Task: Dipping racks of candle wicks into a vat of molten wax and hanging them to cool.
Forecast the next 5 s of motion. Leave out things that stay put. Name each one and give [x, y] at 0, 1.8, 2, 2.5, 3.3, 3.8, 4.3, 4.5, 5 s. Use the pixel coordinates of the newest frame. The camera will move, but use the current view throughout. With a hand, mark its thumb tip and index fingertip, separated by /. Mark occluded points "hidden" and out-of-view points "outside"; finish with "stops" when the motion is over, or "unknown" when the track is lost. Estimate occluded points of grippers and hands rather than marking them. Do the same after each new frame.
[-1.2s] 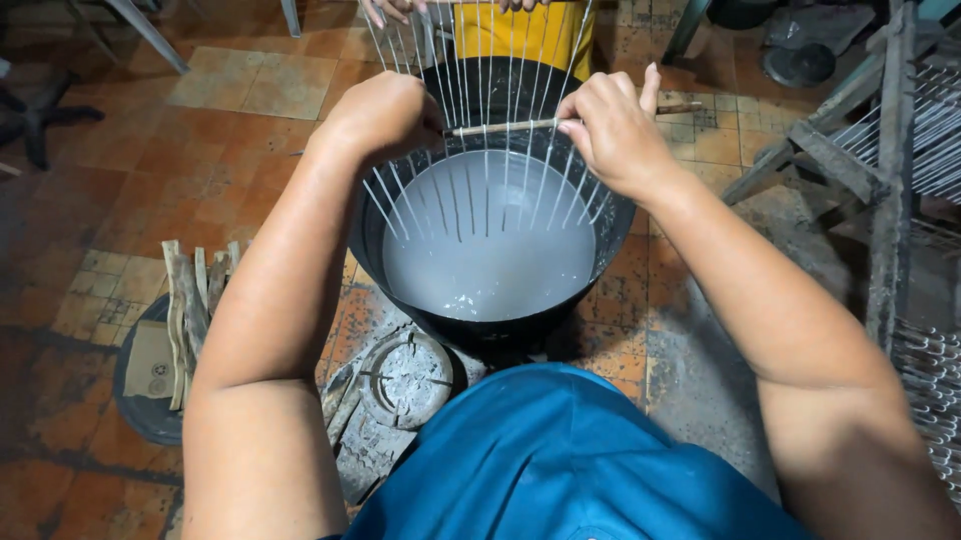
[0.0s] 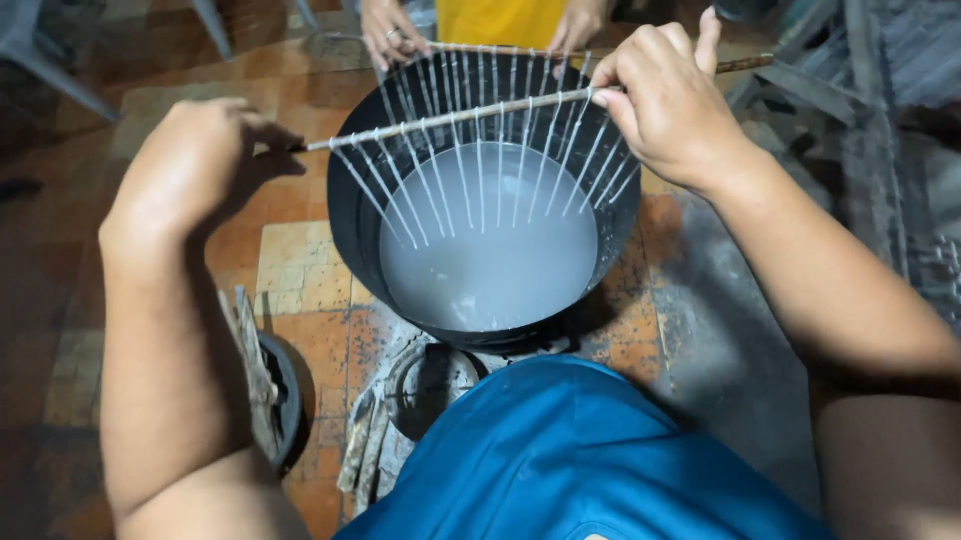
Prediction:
wooden rod with hanging candle wicks: [526, 102] outside outside outside outside outside outside outside outside
left hand: [304, 165]/[297, 146] outside outside outside outside outside outside outside outside

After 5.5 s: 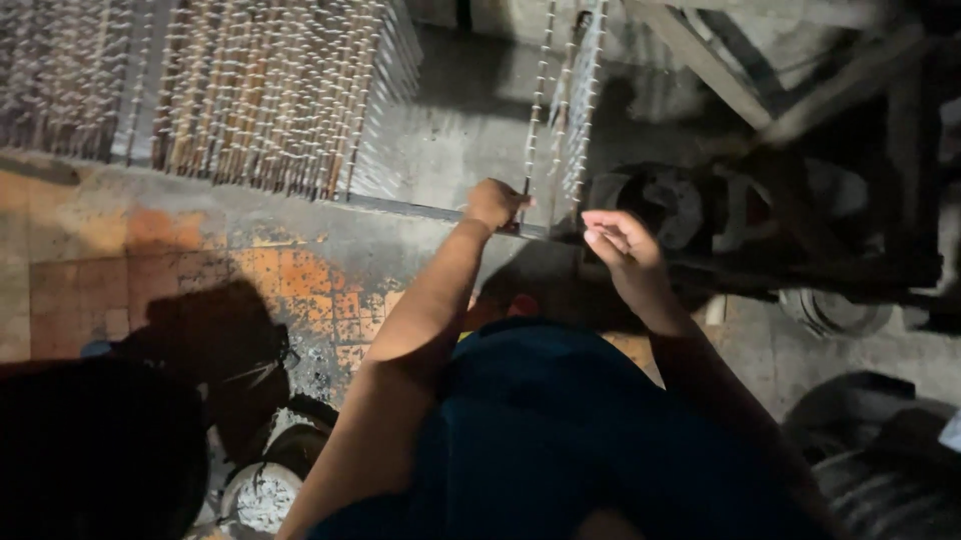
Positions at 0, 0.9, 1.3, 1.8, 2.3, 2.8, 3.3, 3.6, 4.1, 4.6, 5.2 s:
wooden rod with hanging candle wicks: hidden hidden [345, 58] [345, 58] [339, 52] [295, 40] [77, 91] outside outside outside outside
left hand: [529, 197]/[518, 203] [344, 193]/[341, 193] [356, 189]/[336, 181] [329, 180]/[328, 179] [330, 180]/[333, 187] [265, 164]/[275, 175] [72, 198]/[37, 217] outside outside outside outside
right hand: [586, 231]/[588, 214] [480, 226]/[478, 211] [465, 224]/[466, 210] [464, 227]/[465, 212] [470, 227]/[469, 211] [501, 226]/[500, 207] [532, 168]/[528, 153] [464, 128]/[455, 115] [26, 129]/[33, 114] outside outside

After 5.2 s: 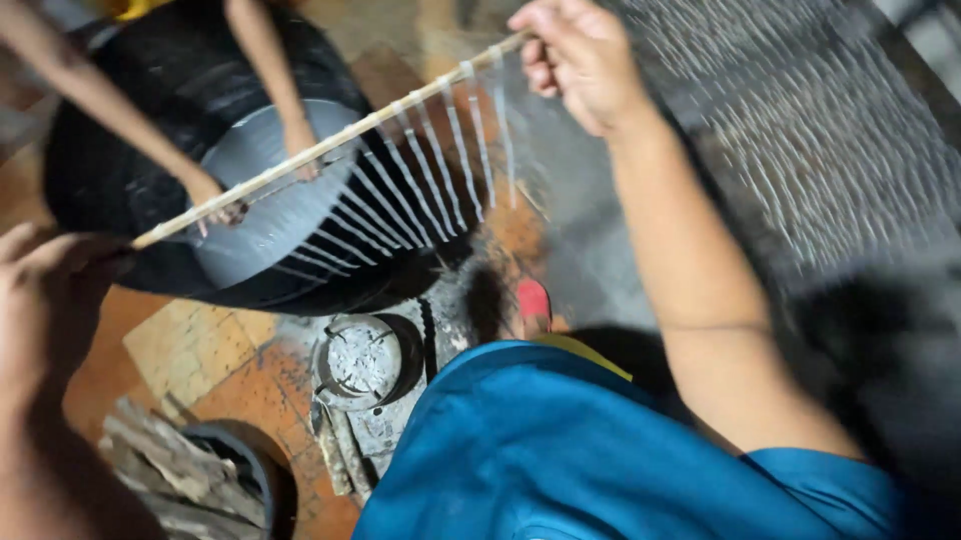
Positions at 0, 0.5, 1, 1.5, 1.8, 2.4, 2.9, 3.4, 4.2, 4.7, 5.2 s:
wooden rod with hanging candle wicks: [330, 143] outside outside outside outside outside outside [64, 3] [83, 21] [199, 115] [275, 185]
left hand: [127, 259]/[122, 245] outside outside outside outside outside outside [32, 52]/[19, 40] [89, 34]/[63, 30] [180, 165]/[182, 165] [274, 206]/[272, 208]
right hand: [533, 16]/[521, 26] outside outside outside outside outside outside outside outside [289, 9]/[283, 0] [359, 161]/[344, 164]

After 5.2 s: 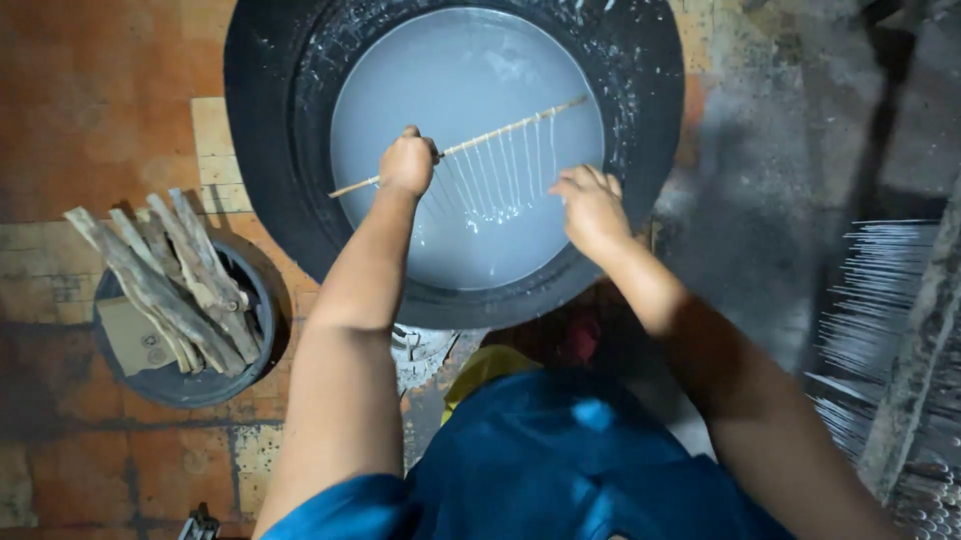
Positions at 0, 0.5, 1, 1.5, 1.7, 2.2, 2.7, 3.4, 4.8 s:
wooden rod with hanging candle wicks: [458, 147] [469, 162] [470, 160] [464, 157] [463, 157] [455, 163] [422, 197] [450, 208] [467, 173]
left hand: [437, 156]/[434, 156] [449, 168]/[449, 168] [453, 167]/[451, 167] [447, 162]/[446, 165] [444, 159]/[445, 163] [414, 173]/[415, 174] [375, 188]/[371, 175] [295, 239]/[264, 201] [454, 181]/[453, 180]
right hand: [568, 204]/[551, 194] [582, 189]/[566, 181] [588, 192]/[572, 182] [584, 190]/[571, 181] [596, 173]/[573, 165] [654, 204]/[650, 192] [768, 130]/[764, 116] [727, 99]/[725, 90] [591, 231]/[562, 220]

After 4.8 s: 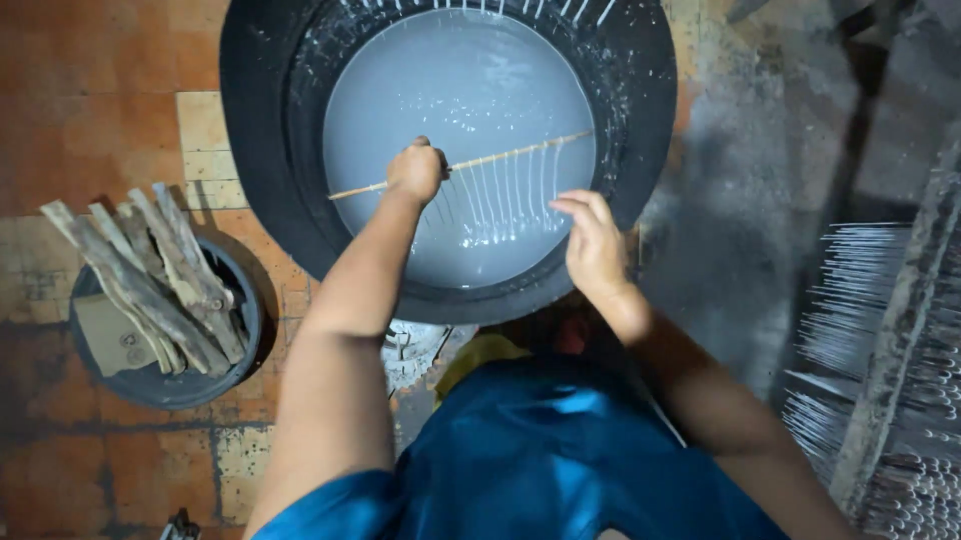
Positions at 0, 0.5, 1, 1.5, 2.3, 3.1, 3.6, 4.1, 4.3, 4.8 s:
wooden rod with hanging candle wicks: [458, 165] [462, 160] [463, 161] [450, 144] outside [448, 149] [458, 154] [458, 153] [458, 158] [443, 112]
left hand: [444, 172]/[444, 172] [449, 167]/[447, 167] [450, 169]/[448, 167] [433, 153]/[428, 147] outside [414, 160]/[417, 158] [443, 164]/[440, 160] [444, 162]/[441, 158] [446, 167]/[442, 163] [420, 122]/[422, 119]
right hand: [579, 218]/[551, 206] [580, 219]/[554, 209] [584, 225]/[557, 210] [561, 216]/[548, 207] [537, 221]/[530, 216] [559, 214]/[568, 244] [561, 219]/[571, 255] [562, 224]/[576, 260] [560, 220]/[576, 255] [541, 217]/[554, 239]

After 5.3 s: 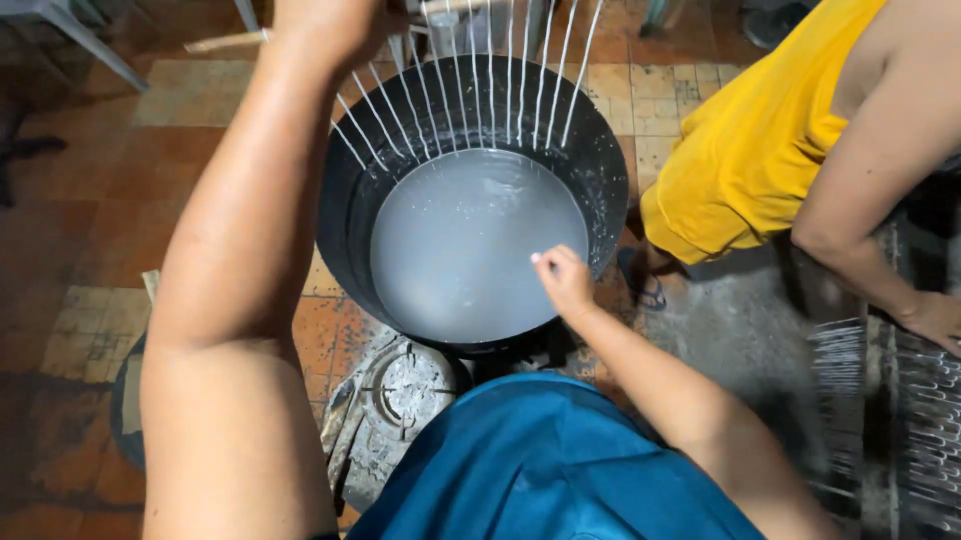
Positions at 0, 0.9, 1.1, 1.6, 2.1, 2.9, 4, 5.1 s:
wooden rod with hanging candle wicks: [417, 10] [421, 70] [403, 79] [398, 96] [402, 112] [425, 123] [478, 265] [472, 266]
left hand: [408, 50]/[380, 36] [379, 89]/[372, 72] [374, 103]/[368, 84] [382, 133]/[368, 93] [322, 128]/[319, 124] [350, 135]/[352, 136] [457, 272]/[455, 271] [454, 276]/[452, 273]
right hand: [537, 255]/[543, 270] [616, 50]/[613, 46] [604, 66]/[599, 36] [571, 75]/[571, 73] [586, 86]/[590, 80] [588, 89]/[591, 92] [559, 271]/[546, 256] [562, 269]/[547, 262]

